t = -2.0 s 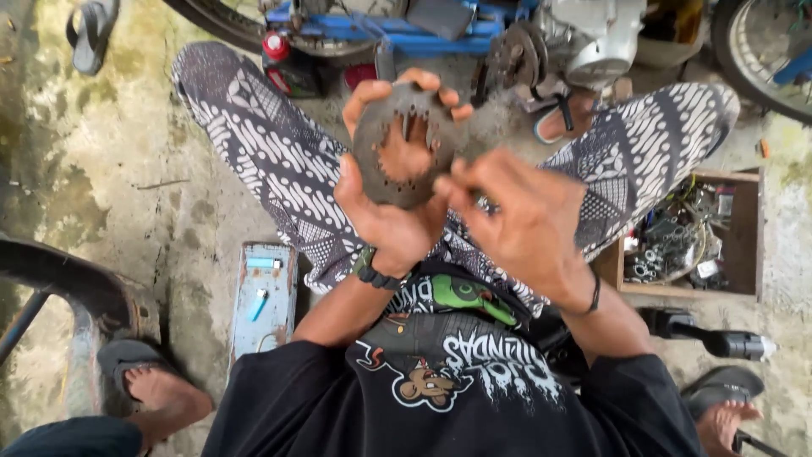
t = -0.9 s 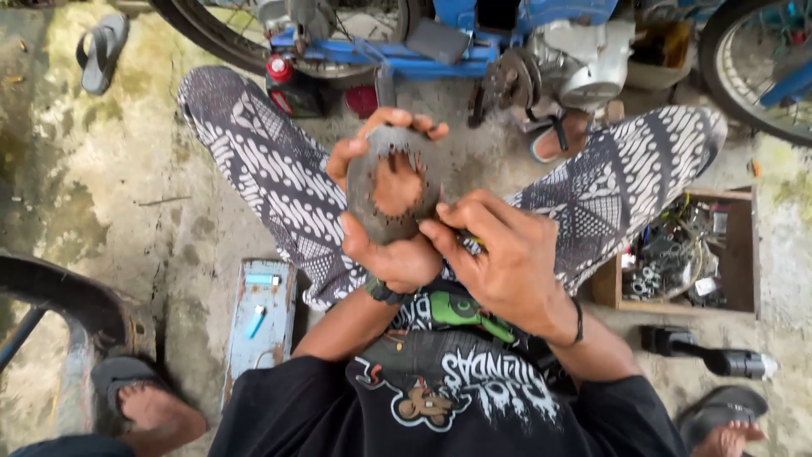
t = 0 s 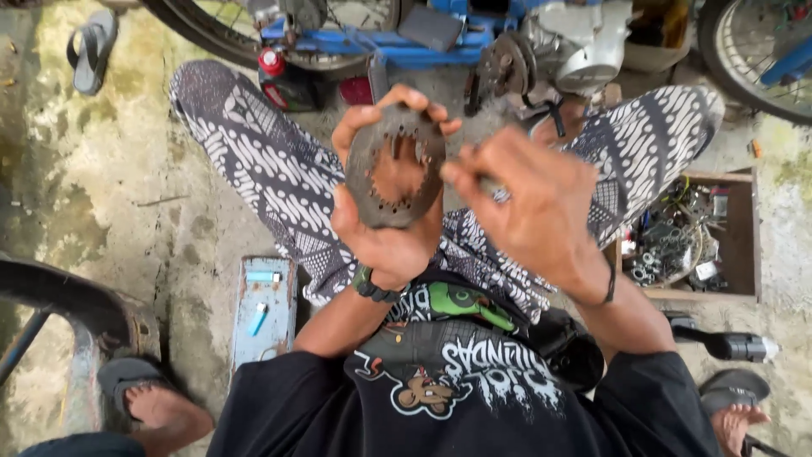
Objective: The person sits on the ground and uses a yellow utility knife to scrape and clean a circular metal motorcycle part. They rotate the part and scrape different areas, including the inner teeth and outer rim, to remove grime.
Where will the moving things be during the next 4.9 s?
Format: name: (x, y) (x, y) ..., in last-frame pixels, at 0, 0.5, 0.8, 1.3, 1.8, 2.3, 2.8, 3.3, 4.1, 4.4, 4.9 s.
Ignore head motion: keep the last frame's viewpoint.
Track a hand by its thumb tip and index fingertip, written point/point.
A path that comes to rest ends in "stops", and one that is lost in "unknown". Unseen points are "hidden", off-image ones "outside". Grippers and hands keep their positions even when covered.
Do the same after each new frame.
round toothed metal clutch plate: (396, 168) (398, 156) (412, 141) (414, 146) (418, 131) (410, 142) (409, 160) (430, 174) (443, 196) (441, 188) (437, 192)
yellow utility knife: (492, 187) (478, 197) (521, 158) (484, 172) (506, 151) (471, 189) (502, 188) (512, 167) (497, 185) (475, 204) (469, 206)
left hand: (340, 188)/(378, 124) (336, 160)/(388, 106) (345, 132)/(405, 82) (348, 139)/(407, 90) (353, 116)/(419, 63) (350, 152)/(402, 80) (356, 159)/(410, 100) (378, 164)/(437, 117) (412, 178)/(466, 140) (413, 172)/(459, 135) (407, 182)/(453, 144)
right hand: (449, 174)/(476, 183) (427, 188)/(468, 194) (501, 164)/(498, 137) (434, 175)/(465, 166) (471, 126)/(470, 155) (445, 169)/(448, 178) (476, 183)/(472, 177) (477, 149)/(496, 155) (459, 158)/(475, 169) (437, 176)/(452, 185) (434, 178)/(452, 190)

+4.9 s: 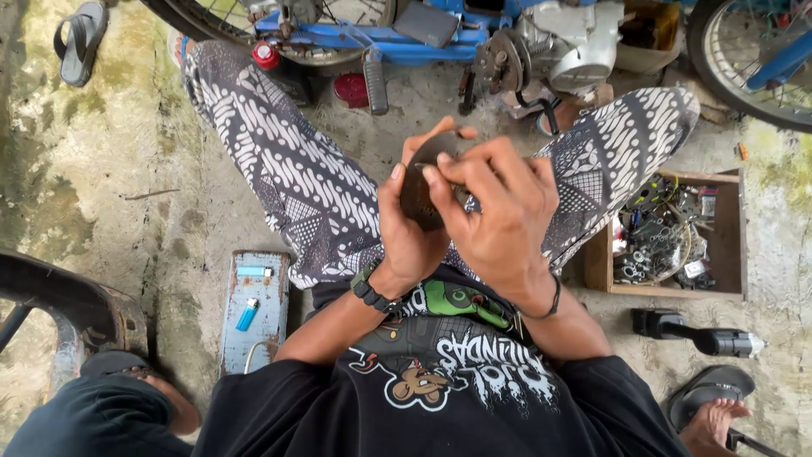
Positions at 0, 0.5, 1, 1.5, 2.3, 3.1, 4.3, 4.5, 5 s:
round toothed metal clutch plate: (431, 179) (431, 178) (432, 181) (431, 180) (431, 182) (436, 190) (436, 188) (444, 191) (471, 191)
yellow utility knife: (464, 193) (464, 191) (468, 190) (469, 186) (465, 196) (478, 179) (476, 187) (472, 205) (578, 179)
left hand: (401, 168)/(448, 130) (400, 165)/(447, 129) (402, 167)/(449, 131) (399, 165)/(445, 129) (403, 168)/(450, 135) (409, 171)/(459, 141) (408, 170)/(461, 142) (412, 168)/(472, 143) (437, 163)/(485, 134)
right hand: (429, 164)/(447, 177) (427, 164)/(444, 173) (432, 157)/(448, 171) (432, 154)/(449, 162) (429, 165)/(448, 171) (449, 147)/(465, 163) (434, 167)/(459, 173) (433, 184)/(454, 185) (569, 151)/(566, 147)

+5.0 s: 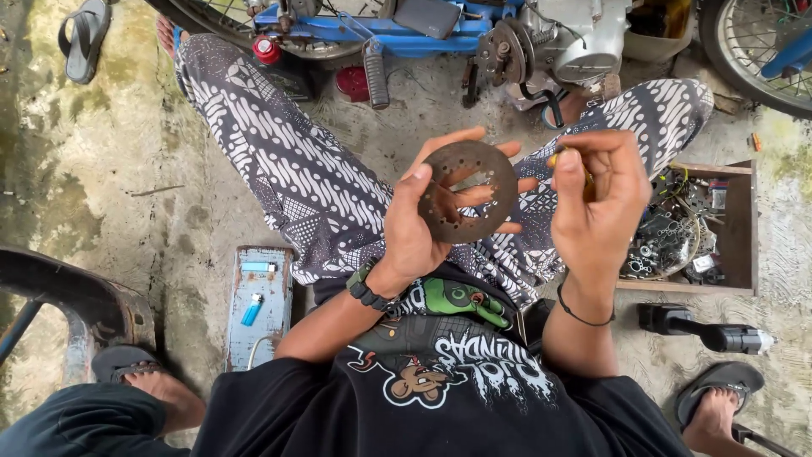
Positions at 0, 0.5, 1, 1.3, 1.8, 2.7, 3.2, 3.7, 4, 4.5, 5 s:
round toothed metal clutch plate: (467, 192) (438, 177) (420, 170) (408, 166) (391, 162) (433, 184) (434, 184) (436, 188) (437, 189) (448, 163) (444, 102)
yellow utility knife: (577, 178) (477, 15) (463, 5) (459, 3) (471, 91) (474, 195) (470, 200) (468, 201) (460, 212) (484, 179) (490, 109)
left hand: (430, 164)/(481, 132) (391, 148)/(444, 123) (366, 148)/(429, 116) (354, 152)/(413, 113) (347, 149)/(394, 115) (395, 168)/(446, 141) (395, 169)/(447, 144) (399, 171)/(447, 152) (401, 172)/(452, 153) (405, 142)/(461, 122) (402, 76)/(460, 60)
right hand: (567, 149)/(565, 145) (473, 22)/outside (464, 13)/outside (456, 12)/outside (461, 92)/(455, 68) (454, 191)/(462, 176) (452, 195)/(458, 178) (455, 202)/(456, 182) (448, 217)/(448, 200) (464, 178)/(469, 165) (469, 106)/(487, 97)

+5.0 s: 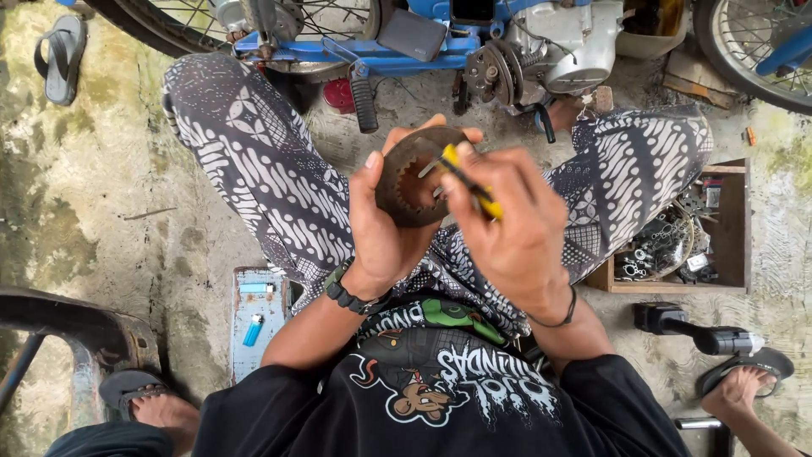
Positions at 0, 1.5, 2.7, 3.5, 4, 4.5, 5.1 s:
round toothed metal clutch plate: (422, 176) (394, 4) (387, 24) (390, 20) (401, 27) (399, 34) (406, 36)
yellow utility knife: (469, 182) (513, 18) (510, 22) outside outside outside outside
left hand: (378, 156)/(438, 131) outside outside outside (355, 1)/outside (351, 10)/outside (359, 11)/outside
right hand: (448, 181)/(465, 168) (483, 18)/outside (497, 35)/(506, 16) (509, 6)/outside (503, 6)/outside outside (493, 2)/outside

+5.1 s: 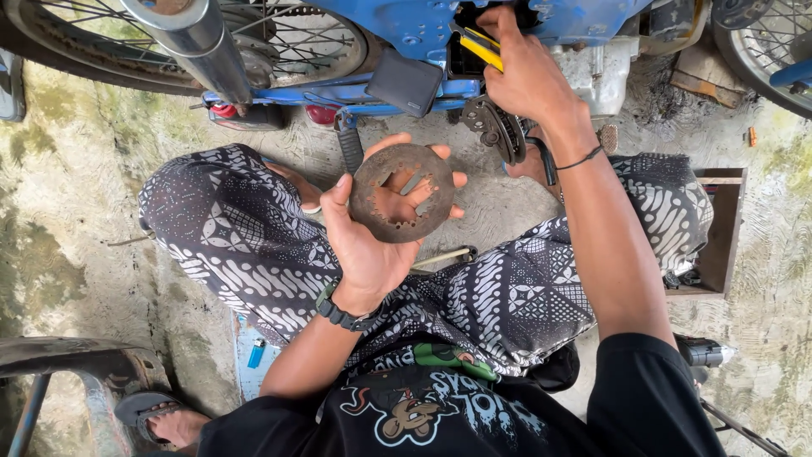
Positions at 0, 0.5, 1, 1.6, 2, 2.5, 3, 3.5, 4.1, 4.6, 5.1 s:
round toothed metal clutch plate: (401, 193) (410, 200) (404, 198) (398, 196) (401, 199) (425, 189) (434, 217) outside outside outside (435, 439)
yellow utility knife: (481, 48) (473, 47) (494, 94) (485, 81) (494, 197) (493, 199) (493, 226) outside outside (474, 447) (469, 437)
left hand: (349, 175)/(407, 141) (358, 184)/(420, 148) (353, 179)/(410, 148) (346, 180)/(401, 145) (354, 184)/(406, 150) (379, 171)/(426, 133) (373, 188)/(432, 163) outside/(432, 451) outside (392, 455)/(435, 445) (398, 423)/(442, 402)
right hand: (494, 71)/(481, 28) (481, 65)/outside (516, 115)/(495, 96) (503, 103)/(493, 79) (484, 203)/(483, 175) (481, 202)/(484, 162) (479, 230)/(488, 200) outside outside (462, 455)/(469, 433) (462, 442)/(470, 428)

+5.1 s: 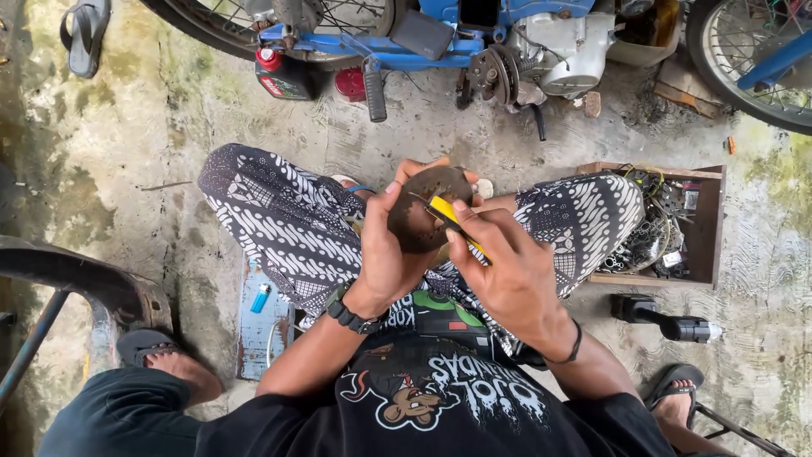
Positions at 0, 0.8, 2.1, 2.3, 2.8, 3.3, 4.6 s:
round toothed metal clutch plate: (429, 209) (432, 194) (429, 188) (428, 187) (432, 189) (426, 192) (411, 202)
yellow utility knife: (457, 226) (473, 203) (449, 212) (445, 212) (447, 212) (455, 208) (450, 220)
left hand: (400, 184)/(436, 179) (398, 170)/(440, 154) (397, 164)/(439, 151) (394, 165)/(441, 149) (400, 169)/(457, 140) (381, 178)/(452, 155) (369, 187)/(424, 164)
right hand: (451, 236)/(458, 212) (465, 210)/(469, 190) (444, 224)/(446, 198) (441, 225)/(444, 198) (445, 225)/(446, 199) (451, 221)/(450, 194) (443, 228)/(448, 211)

